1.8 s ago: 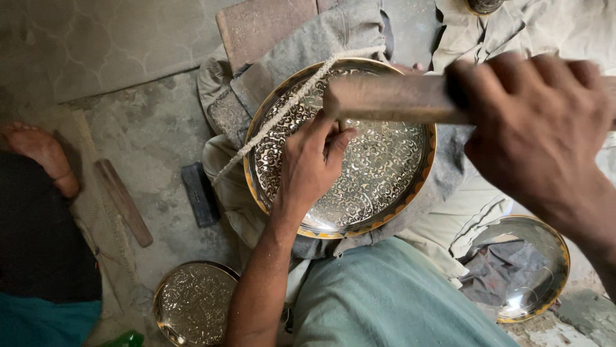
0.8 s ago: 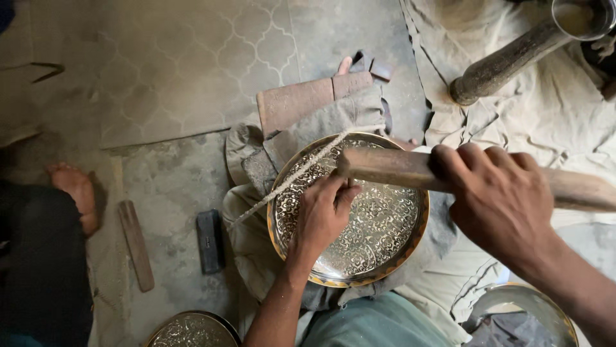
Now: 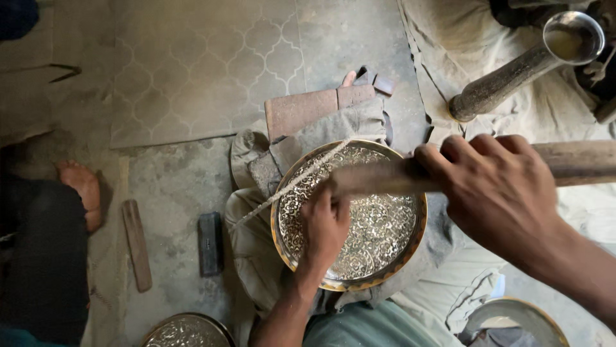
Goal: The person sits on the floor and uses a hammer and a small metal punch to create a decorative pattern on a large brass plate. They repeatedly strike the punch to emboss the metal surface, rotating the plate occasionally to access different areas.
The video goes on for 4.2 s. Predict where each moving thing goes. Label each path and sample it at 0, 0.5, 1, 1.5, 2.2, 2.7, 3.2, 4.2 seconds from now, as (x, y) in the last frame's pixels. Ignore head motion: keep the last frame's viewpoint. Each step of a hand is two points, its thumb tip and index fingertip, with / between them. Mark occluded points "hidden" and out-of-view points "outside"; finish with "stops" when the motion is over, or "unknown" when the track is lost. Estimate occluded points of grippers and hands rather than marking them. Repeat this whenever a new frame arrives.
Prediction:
long wooden mallet stick: (476, 170) (446, 154) (452, 154) (423, 161) (448, 165) (402, 157) (414, 158) (432, 157)
small metal punch: (334, 196) (329, 190) (329, 197) (327, 194) (330, 189) (327, 185) (327, 186) (320, 205)
left hand: (347, 190)/(337, 178) (344, 194)/(338, 195) (344, 191)/(335, 192) (343, 190)/(335, 191) (342, 192)/(334, 193) (340, 191)/(334, 194) (340, 189)/(332, 188) (333, 198)/(324, 198)
right hand: (458, 179)/(431, 152) (439, 162)/(400, 126) (416, 162)/(393, 136) (412, 164)/(396, 142) (407, 171)/(398, 143) (410, 165)/(396, 149) (408, 163)/(399, 138) (387, 167)/(371, 140)

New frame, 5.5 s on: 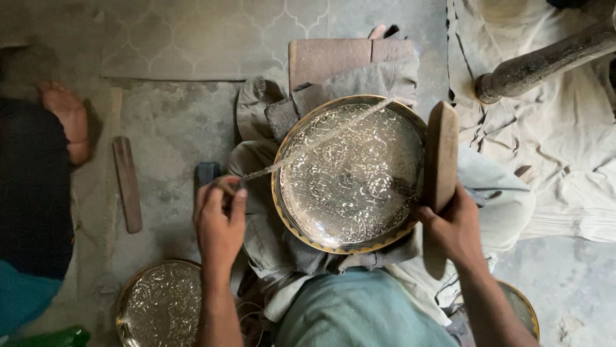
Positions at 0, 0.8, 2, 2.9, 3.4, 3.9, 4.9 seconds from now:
long wooden mallet stick: (441, 188) (462, 131) (389, 116) (401, 124) (379, 122) (465, 154) (494, 158)
small metal punch: (228, 187) (329, 156) (326, 156) (327, 159) (325, 164) (330, 149) (389, 154)
left hand: (242, 190)/(236, 185) (346, 162)/(336, 160) (342, 160)/(335, 162) (342, 162)/(333, 159) (342, 166)/(331, 170) (347, 162)/(335, 152) (387, 168)/(388, 149)
right hand: (422, 208)/(433, 181) (478, 149)/(481, 111) (425, 126)/(397, 94) (418, 121)/(399, 101) (411, 128)/(398, 84) (464, 182)/(488, 150) (492, 174)/(507, 147)

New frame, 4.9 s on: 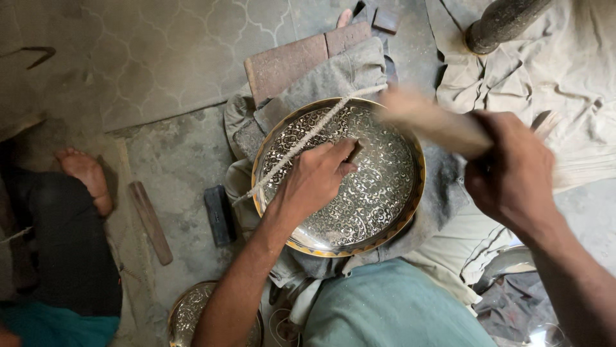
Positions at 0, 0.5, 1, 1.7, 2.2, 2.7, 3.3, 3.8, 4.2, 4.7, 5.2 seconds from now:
long wooden mallet stick: (462, 133) (472, 133) (480, 115) (472, 135) (460, 165) (469, 171) (482, 176) (446, 208) (451, 218) (460, 176) (411, 168)
small metal punch: (354, 151) (354, 150) (355, 150) (357, 150) (355, 154) (355, 156) (374, 163) (385, 174) (373, 162) (317, 184) hidden
left hand: (355, 166)/(351, 147) (355, 166)/(350, 146) (353, 164)/(353, 144) (352, 163)/(356, 142) (348, 163)/(351, 149) (353, 168)/(350, 151) (357, 166)/(370, 157) (366, 171)/(375, 169) (352, 173)/(361, 165) (329, 190)/(320, 181) (328, 192)/(322, 196)
right hand: (464, 151)/(472, 118) (472, 158)/(469, 124) (463, 165)/(463, 131) (459, 172)/(462, 142) (464, 180)/(466, 142) (467, 180)/(465, 150) (458, 215)/(477, 185) (437, 238)/(457, 216) (440, 246)/(455, 218) (444, 206)/(464, 170) (383, 176)/(329, 146)

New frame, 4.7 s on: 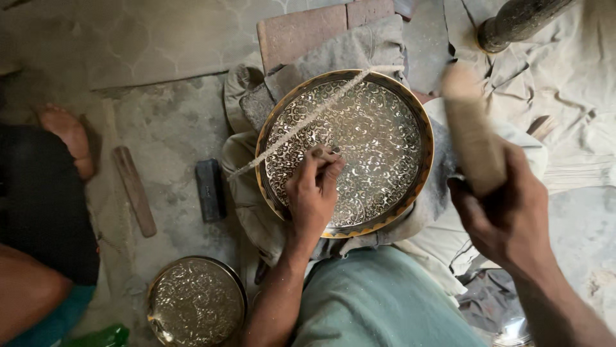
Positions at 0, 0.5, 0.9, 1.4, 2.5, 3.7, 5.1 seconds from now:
long wooden mallet stick: (479, 154) (447, 129) (400, 137) (447, 125) (406, 131) (440, 148) (413, 127)
small metal punch: (327, 154) hidden hidden hidden hidden hidden (314, 155)
left hand: (340, 161)/(330, 151) (336, 165)/(328, 170) (331, 168)/(325, 168) (334, 162)/(325, 161) (331, 166)/(324, 165) (317, 165)/(298, 152) (327, 160)/(317, 154)
right hand: (459, 184)/(484, 148) (410, 140)/(362, 97) (404, 150)/(358, 108) (406, 136)/(364, 107) (410, 135)/(386, 104) (450, 167)/(429, 111) (414, 134)/(388, 92)

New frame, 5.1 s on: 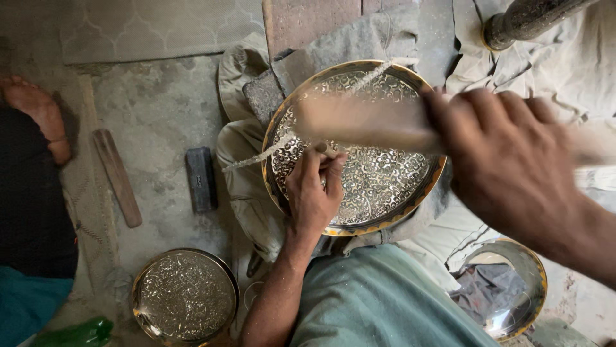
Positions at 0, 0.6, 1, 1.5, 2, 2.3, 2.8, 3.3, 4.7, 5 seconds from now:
long wooden mallet stick: (452, 130) (409, 125) (492, 136) (523, 84) (463, 116) (475, 132) (463, 123) (472, 102) (486, 153) (494, 134)
small metal punch: (327, 151) (328, 156) (320, 147) (352, 137) (356, 135) (356, 135) (355, 135) (347, 141) (368, 134) (367, 134)
left hand: (342, 158)/(331, 151) (344, 161)/(330, 158) (337, 156)/(325, 142) (361, 153)/(358, 128) (361, 152)/(357, 132) (361, 149)/(360, 129) (360, 151)/(359, 131) (355, 155)/(350, 137) (366, 149)/(371, 128) (365, 148)/(372, 124)
right hand: (450, 137)/(430, 91) (450, 144)/(427, 79) (505, 166)/(502, 109) (481, 157)/(489, 107) (480, 140)/(471, 101) (469, 144)/(479, 109) (469, 145)/(469, 107) (462, 135)/(461, 99) (484, 169)/(503, 126) (472, 176)/(486, 134)

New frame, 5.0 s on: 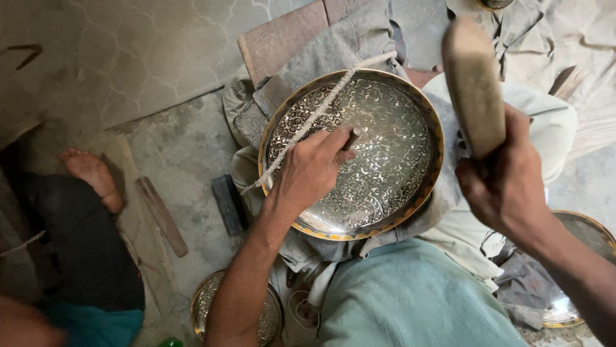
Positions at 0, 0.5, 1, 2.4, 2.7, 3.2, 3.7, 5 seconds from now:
long wooden mallet stick: (478, 111) (460, 149) (473, 133) (527, 174) (534, 196) (543, 210) (536, 191) (519, 65)
small metal punch: (350, 139) (349, 141) (351, 139) (256, 228) (291, 234) (234, 172) (280, 207) (378, 115)
large engraved brass plate: (350, 154) (350, 154) (350, 154) (350, 154) (355, 164) (366, 191) (363, 170) (358, 145)
left hand: (352, 152)/(352, 128) (353, 149)/(355, 127) (350, 151)/(353, 132) (276, 226)/(268, 223) (309, 242)/(295, 231) (253, 186)/(229, 174) (300, 214)/(282, 204) (384, 128)/(376, 108)
right hand: (467, 158)/(469, 113) (465, 165)/(469, 121) (464, 172)/(468, 128) (497, 173)/(523, 157) (503, 194)/(514, 179) (512, 212)/(529, 192) (507, 193)/(528, 174) (514, 68)/(509, 41)

